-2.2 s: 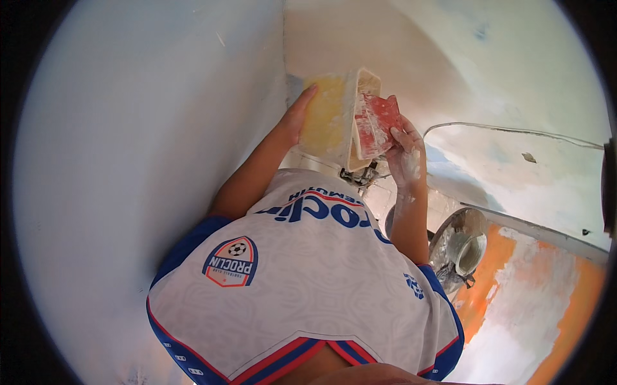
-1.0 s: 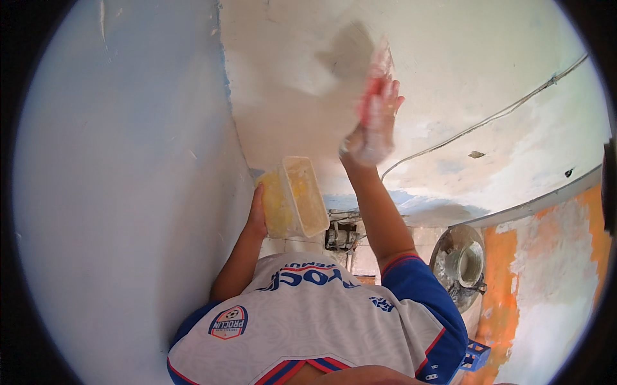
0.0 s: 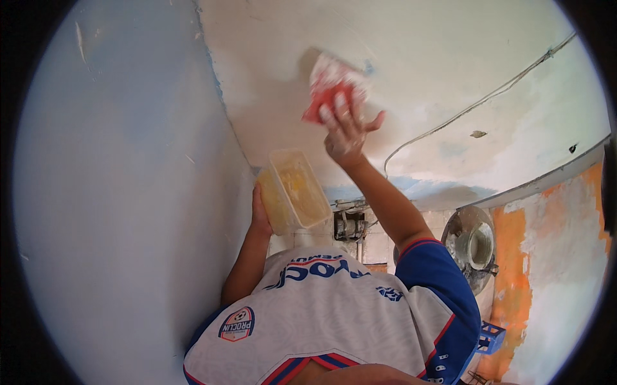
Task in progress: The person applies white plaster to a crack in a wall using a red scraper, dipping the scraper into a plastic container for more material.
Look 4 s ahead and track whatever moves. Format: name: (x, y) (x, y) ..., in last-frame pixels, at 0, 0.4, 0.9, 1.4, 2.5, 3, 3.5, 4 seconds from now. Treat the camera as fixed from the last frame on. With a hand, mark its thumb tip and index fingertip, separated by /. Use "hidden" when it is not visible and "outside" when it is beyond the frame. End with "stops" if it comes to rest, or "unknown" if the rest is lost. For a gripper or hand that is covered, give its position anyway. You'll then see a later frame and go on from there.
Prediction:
red plastic scraper: (334, 90) (331, 100) (320, 100) (321, 114) (319, 90) (322, 101) (317, 99) (307, 123)
yellowish plastic container: (294, 193) (284, 197) (283, 202) (289, 197) (281, 207) (281, 208) (282, 203) (280, 201)
left hand: (258, 182)/(281, 175) (246, 190)/(270, 177) (244, 196)/(267, 182) (249, 197)/(269, 182) (239, 210)/(257, 191) (239, 212)/(258, 194) (242, 204)/(260, 188) (242, 204)/(260, 189)
right hand: (334, 120)/(319, 105) (335, 130)/(319, 116) (325, 131)/(310, 117) (334, 136)/(314, 132) (330, 119)/(312, 107) (331, 127)/(312, 120) (323, 130)/(305, 125) (323, 143)/(304, 137)

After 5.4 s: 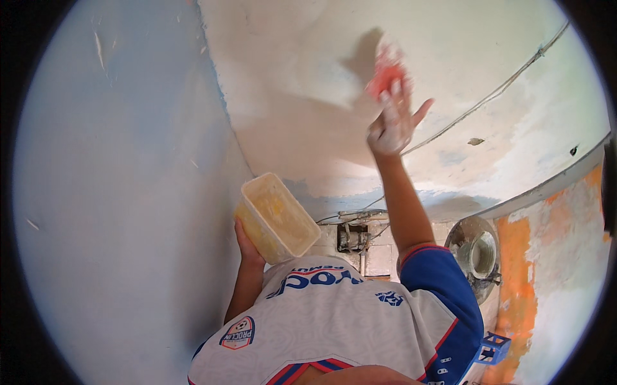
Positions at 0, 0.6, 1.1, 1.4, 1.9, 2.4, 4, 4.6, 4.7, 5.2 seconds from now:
red plastic scraper: (389, 72) (404, 76) (349, 131) (442, 45) (347, 106) (318, 158) (481, 260) (467, 258) (465, 258) (450, 254)
yellowish plastic container: (277, 218) (278, 230) (280, 231) (281, 231) (272, 236) (269, 233) (397, 243) (415, 234) (407, 234) (400, 247)
left hand: (236, 218)/(255, 205) (231, 228)/(254, 212) (236, 229)/(258, 214) (235, 229)/(260, 213) (226, 238)/(247, 221) (223, 237)/(244, 217) (353, 257)/(363, 215) (384, 246)/(390, 208) (375, 242)/(380, 212) (369, 245)/(379, 230)
right hand: (389, 105)/(379, 88) (411, 114)/(401, 94) (361, 159)/(345, 150) (438, 89)/(434, 65) (357, 145)/(342, 129) (331, 174)/(317, 159) (498, 252)/(494, 231) (482, 242)/(471, 229) (478, 241)/(467, 228) (462, 239)/(451, 229)

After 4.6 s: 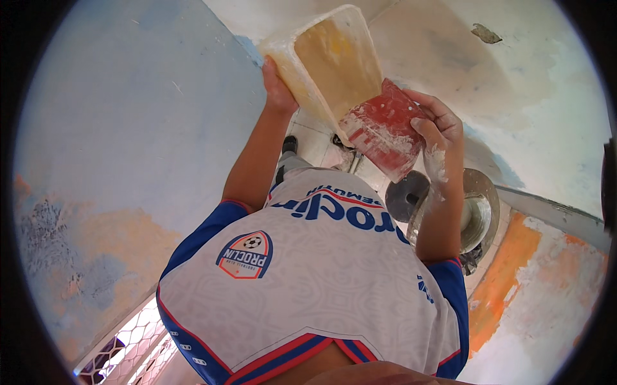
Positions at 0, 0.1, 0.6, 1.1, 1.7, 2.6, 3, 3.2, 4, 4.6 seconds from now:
red plastic scraper: (386, 129) (387, 129) (382, 125) (383, 124) (398, 116) (330, 79) (291, 44) (254, 30) (208, 36) (208, 54)
yellowish plastic container: (326, 69) (328, 73) (329, 92) (330, 106) (328, 110) (283, 54) (248, 33) (216, 30) (208, 41) (220, 41)
left hand: (262, 59)/(300, 35) (267, 59)/(301, 42) (283, 72)/(309, 66) (294, 81)/(313, 77) (284, 86)/(317, 79) (226, 30)/(266, 14) (190, 35)/(225, 11) (163, 41)/(196, 11) (163, 51)/(190, 27) (175, 45)/(203, 23)
right hand: (417, 121)/(406, 93) (415, 119)/(403, 92) (406, 115)/(395, 95) (406, 114)/(394, 97) (422, 121)/(411, 102) (348, 73)/(357, 51) (302, 39)/(313, 21) (266, 27)/(271, 11) (217, 40)/(214, 30) (216, 47)/(217, 38)

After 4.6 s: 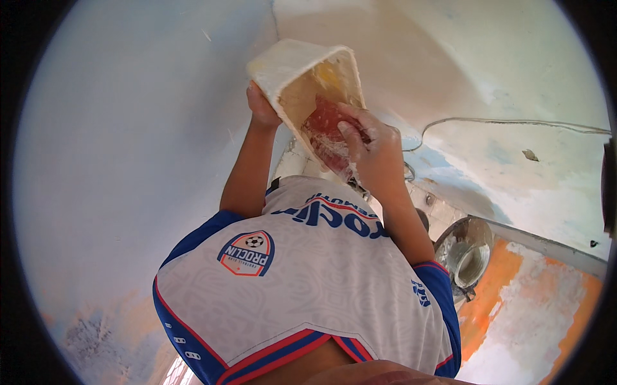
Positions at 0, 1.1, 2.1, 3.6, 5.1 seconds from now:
red plastic scraper: (330, 133) (350, 141) (431, 159) (526, 42) (452, 124)
yellowish plastic container: (308, 94) (311, 92) (372, 133) (324, 100) (380, 92)
left hand: (247, 83)/(283, 59) (246, 77)/(286, 55) (332, 109)/(360, 104) (262, 96)/(297, 74) (323, 66)/(359, 58)
right hand: (343, 128)/(342, 113) (369, 135)/(368, 121) (453, 168)/(442, 142) (558, 73)/(549, 43) (464, 123)/(458, 101)

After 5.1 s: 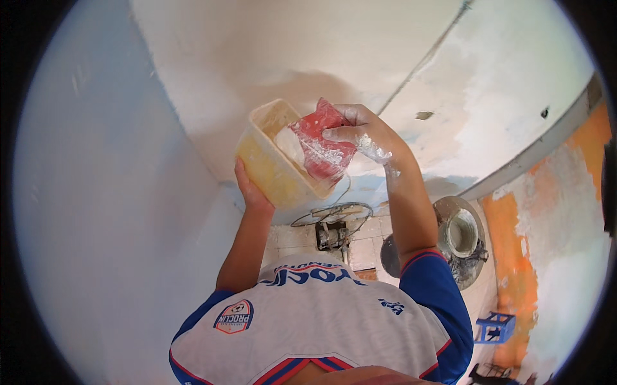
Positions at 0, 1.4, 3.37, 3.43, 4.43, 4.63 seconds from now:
red plastic scraper: (321, 142) (406, 162) (462, 37) (461, 35) (433, 79) (474, 38)
yellowish plastic container: (281, 156) (342, 187) (348, 200) (349, 200) stops
left hand: (236, 159)/(257, 142) (311, 185)/(330, 172) (318, 207)/(331, 189) (318, 206)/(331, 188) (324, 207)/(338, 188) (324, 207)/(337, 190)
right hand: (326, 136)/(317, 127) (422, 162)/(412, 152) (465, 53)/(469, 36) (461, 50)/(463, 34) (437, 93)/(432, 77) (477, 55)/(478, 36)

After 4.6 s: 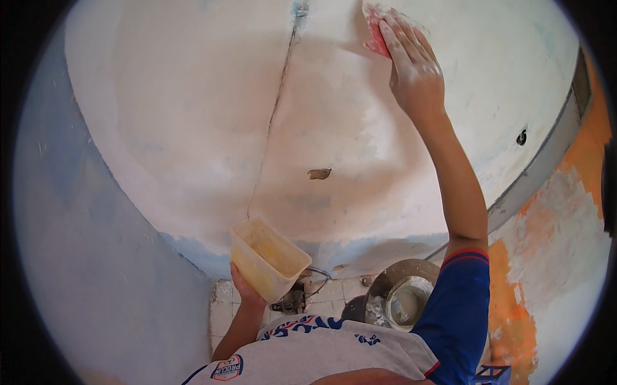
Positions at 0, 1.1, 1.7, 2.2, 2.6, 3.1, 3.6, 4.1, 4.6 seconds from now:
red plastic scraper: (383, 29) (366, 81) (363, 96) (354, 103) (347, 123) (330, 116) (344, 112) (364, 69) (383, 39)
right hand: (395, 52)/(384, 22) (371, 100)/(365, 75) (375, 114)/(365, 89) (369, 117)/(358, 99) (359, 131)/(345, 111) (346, 127)/(331, 106) (363, 125)/(347, 105) (384, 91)/(372, 63) (398, 66)/(388, 34)

